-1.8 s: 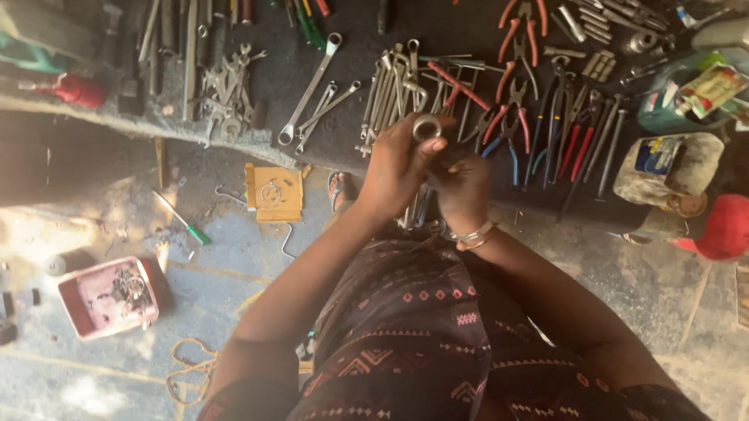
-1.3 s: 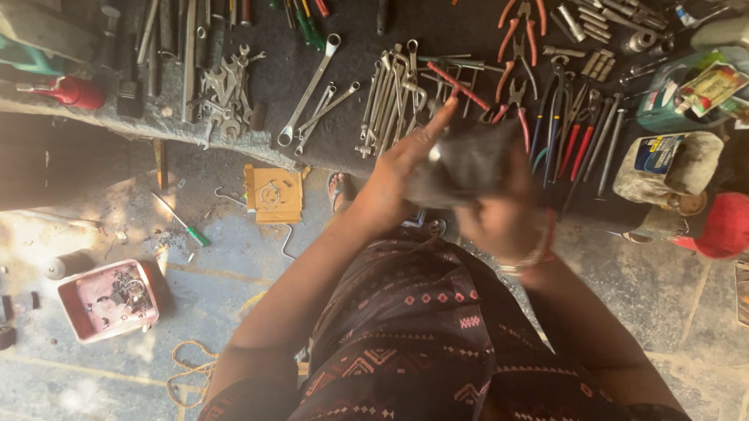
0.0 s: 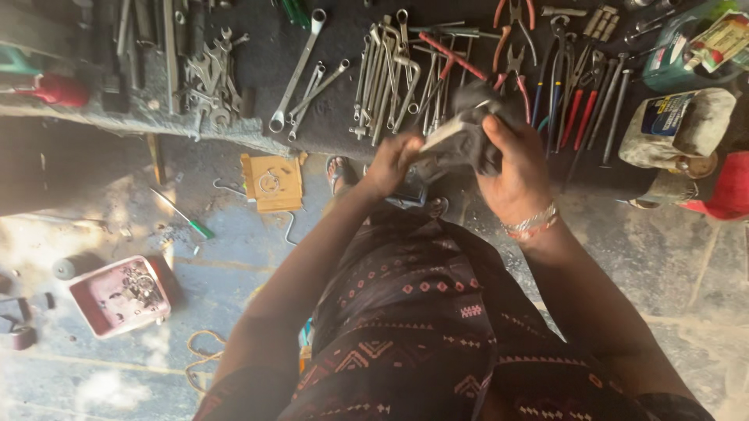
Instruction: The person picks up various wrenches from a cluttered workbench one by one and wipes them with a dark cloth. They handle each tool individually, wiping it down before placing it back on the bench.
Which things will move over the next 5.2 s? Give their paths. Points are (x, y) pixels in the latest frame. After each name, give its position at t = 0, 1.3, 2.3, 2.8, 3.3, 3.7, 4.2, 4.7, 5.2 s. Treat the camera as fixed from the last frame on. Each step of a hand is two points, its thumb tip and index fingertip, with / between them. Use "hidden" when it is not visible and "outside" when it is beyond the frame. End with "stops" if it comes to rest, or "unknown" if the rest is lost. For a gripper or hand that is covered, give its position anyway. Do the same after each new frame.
dark cloth: (477, 131) (419, 195) (413, 189) (435, 173) (433, 163) (432, 161) (433, 154) (518, 120) (509, 143)
large offset ring wrench: (445, 131) (352, 83) (355, 127) (326, 84) (314, 84) stops
small ring wrench: hidden hidden hidden hidden hidden hidden (411, 85) (452, 121) (455, 152)
left hand: (420, 145)/(424, 154) (341, 66)/(342, 71) (350, 102)/(356, 110) (334, 103)/(334, 92) (371, 106)/(368, 108) (369, 109)/(366, 107) (391, 113)/(395, 104) (408, 155)/(416, 138) (403, 182)/(411, 162)
right hand: (491, 134)/(477, 125) (434, 183)/(431, 170) (420, 161)/(416, 163) (461, 159)/(440, 160) (460, 172)/(424, 161) (470, 157)/(430, 148) (467, 131)/(417, 137) (524, 105)/(516, 98) (511, 140)/(514, 139)

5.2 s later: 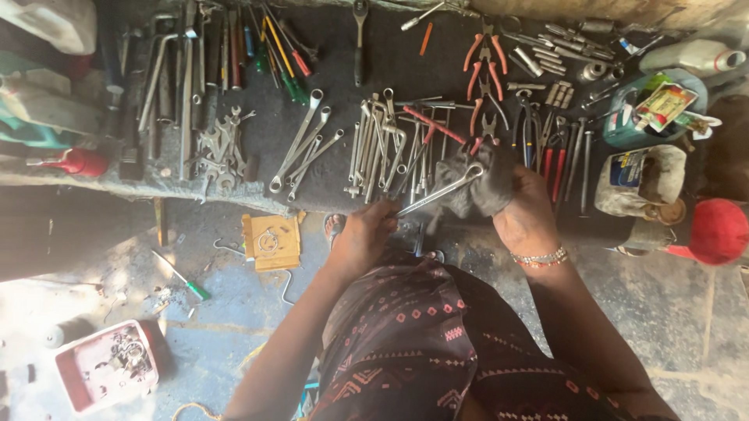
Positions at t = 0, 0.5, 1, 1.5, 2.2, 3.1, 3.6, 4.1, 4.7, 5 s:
dark cloth: (480, 184) (471, 199) (471, 193) (428, 222) (404, 236) (437, 216) (530, 217) (441, 212) (431, 185) (453, 195)
small ring wrench: (435, 194) (435, 223) (442, 212) (343, 167) (353, 188) (328, 188) (329, 164) stops
slim ring wrench: hidden hidden hidden hidden hidden hidden hidden hidden (388, 174) (404, 205)
left hand: (391, 223)/(397, 205) (378, 249)/(391, 227) (443, 213)/(446, 205) (324, 141)/(322, 135) (341, 174)/(333, 167) (323, 170)/(322, 163) (346, 146)/(341, 148) (360, 166)/(365, 171) (373, 209)/(373, 203) (390, 235)/(389, 212)
right hand: (482, 181)/(484, 180) (481, 206)/(474, 185) (479, 182)/(476, 172) (443, 217)/(434, 215) (395, 233)/(395, 229) (462, 217)/(456, 211) (482, 210)/(478, 197) (419, 206)/(412, 205) (424, 172)/(414, 168) (429, 193)/(423, 180)

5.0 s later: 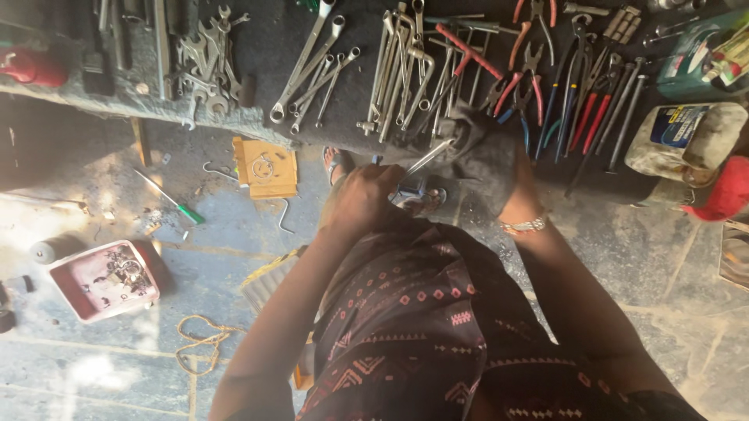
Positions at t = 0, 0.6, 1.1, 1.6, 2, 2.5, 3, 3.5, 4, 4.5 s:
dark cloth: (480, 158) (478, 197) (495, 191) (493, 197) (475, 205) (491, 192) (467, 205) (440, 167) (456, 124) (453, 118)
slim ring wrench: (419, 164) (443, 213) (440, 185) (386, 216) (389, 215) (415, 193) (409, 191) (454, 103) (502, 53) (488, 65)
left hand: (399, 199)/(400, 172) (409, 206)/(420, 194) (455, 175)/(443, 164) (398, 173)/(384, 167) (408, 181)/(395, 174) (444, 179)/(431, 172) (433, 174)/(418, 169) (440, 134)/(436, 133) (450, 128)/(469, 86) (405, 119)/(411, 105)
right hand: (452, 153)/(445, 135) (473, 198)/(467, 178) (459, 189)/(446, 180) (486, 192)/(462, 186) (467, 205)/(444, 195) (480, 184)/(474, 176) (443, 218)/(432, 197) (421, 172)/(426, 163) (454, 107)/(462, 108) (467, 108)/(471, 92)

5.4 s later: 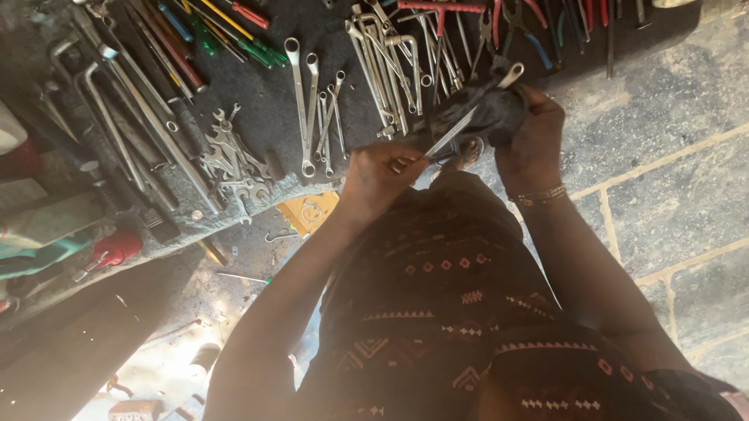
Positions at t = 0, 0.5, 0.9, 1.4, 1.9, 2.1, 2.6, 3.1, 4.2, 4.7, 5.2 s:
dark cloth: (486, 113) (442, 132) (490, 93) (502, 130) (618, 179) (570, 179) (508, 140) (514, 96) (509, 114) (472, 151) (462, 172)
slim ring wrench: (462, 123) (458, 90) (418, 125) (307, 122) (315, 96) stops
long offset ring wrench: hidden hidden hidden hidden hidden (360, 90) (334, 89) (478, 123) (509, 92) (443, 110) (384, 101)
left hand: (421, 162)/(419, 154) (419, 150)/(426, 154) (387, 165)/(392, 164) (308, 123)/(313, 122) (375, 109)/(362, 106) (374, 106)/(365, 107) (336, 133)/(344, 138) (429, 186)/(420, 188) (445, 167)/(447, 168) (462, 114)/(469, 98) (382, 89)/(411, 80)
right hand: (498, 92)/(497, 82) (427, 138)/(435, 115) (505, 62)/(493, 69) (480, 145)/(460, 127) (572, 145)/(593, 157) (526, 156)/(525, 155) (503, 150)/(502, 121) (519, 87)/(528, 69) (483, 124)/(480, 128) (459, 156)/(462, 164) (464, 189)/(458, 182)

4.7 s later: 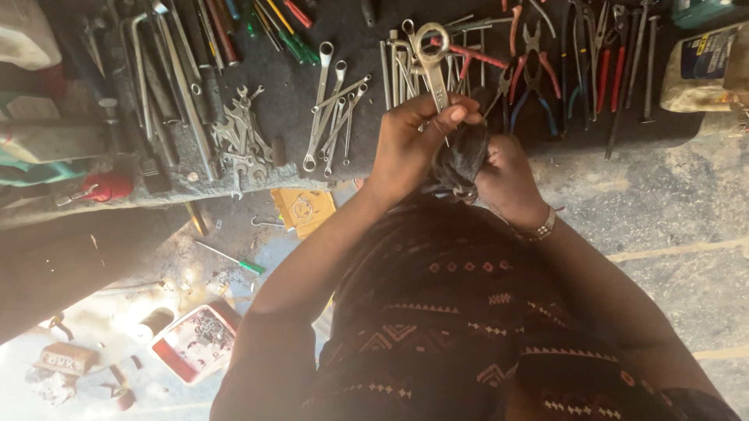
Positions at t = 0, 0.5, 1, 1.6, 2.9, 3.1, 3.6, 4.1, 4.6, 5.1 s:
dark cloth: (463, 158) (450, 177) (470, 146) (475, 138) (483, 155) (464, 170) (462, 171) (524, 111) (500, 141) (517, 166)
long offset ring wrench: (445, 111) (396, 90) (370, 67) (357, 96) (399, 82) (398, 77) (410, 83) (454, 101) (446, 152) (416, 163)
left hand: (460, 112)/(469, 103) (396, 73)/(423, 72) (413, 96)/(422, 91) (436, 129)/(427, 119) (440, 125)/(441, 110) (446, 126)/(444, 113) (442, 124)/(442, 113) (427, 149)/(438, 163) (403, 178)/(406, 165) (369, 158)/(382, 156)
right hand: (451, 160)/(452, 169) (449, 192)/(445, 185) (468, 135)/(462, 131) (476, 151)/(482, 155) (476, 176)/(477, 156) (473, 158)/(469, 155) (464, 169)/(461, 168) (517, 134)/(509, 126) (505, 137)/(514, 129) (518, 169)/(516, 176)

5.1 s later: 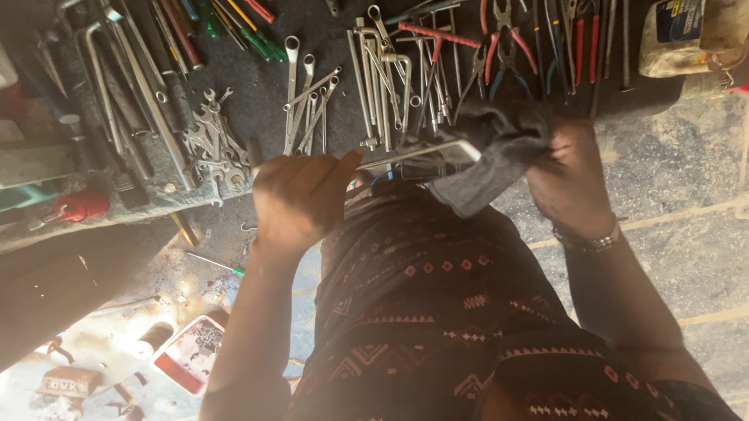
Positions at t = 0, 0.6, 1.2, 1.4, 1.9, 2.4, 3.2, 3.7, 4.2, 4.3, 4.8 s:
dark cloth: (497, 152) (484, 128) (588, 108) (489, 130) (497, 127) (576, 108) (500, 123) (528, 129) (540, 196) (539, 206) (529, 174)
long offset ring wrench: (392, 159) (416, 163) (448, 152) (458, 143) (458, 164) (462, 170) (311, 119) (312, 127) (301, 135) stops
steel socket wrench: (359, 87) (359, 87) (359, 87) (359, 87) (359, 87) (359, 87) (359, 87) (359, 87) (346, 70) (347, 72) (335, 79)
left hand: (341, 159)/(355, 156) (379, 174)/(379, 166) (400, 168)/(399, 156) (400, 156)/(408, 153) (422, 173)/(432, 161) (398, 192)/(411, 182) (314, 116)/(311, 120) (321, 106)/(322, 115) (370, 114)/(357, 114) (369, 116)/(356, 116) (347, 125)/(351, 130)
right hand: (498, 155)/(497, 163) (490, 148)/(492, 135) (586, 119)/(586, 94) (503, 142)/(501, 139) (556, 101)/(527, 105) (541, 100)/(549, 94) (460, 132)/(480, 108) (474, 119)/(484, 115) (496, 168)/(506, 160) (506, 174)/(515, 153) (489, 151)/(494, 156)

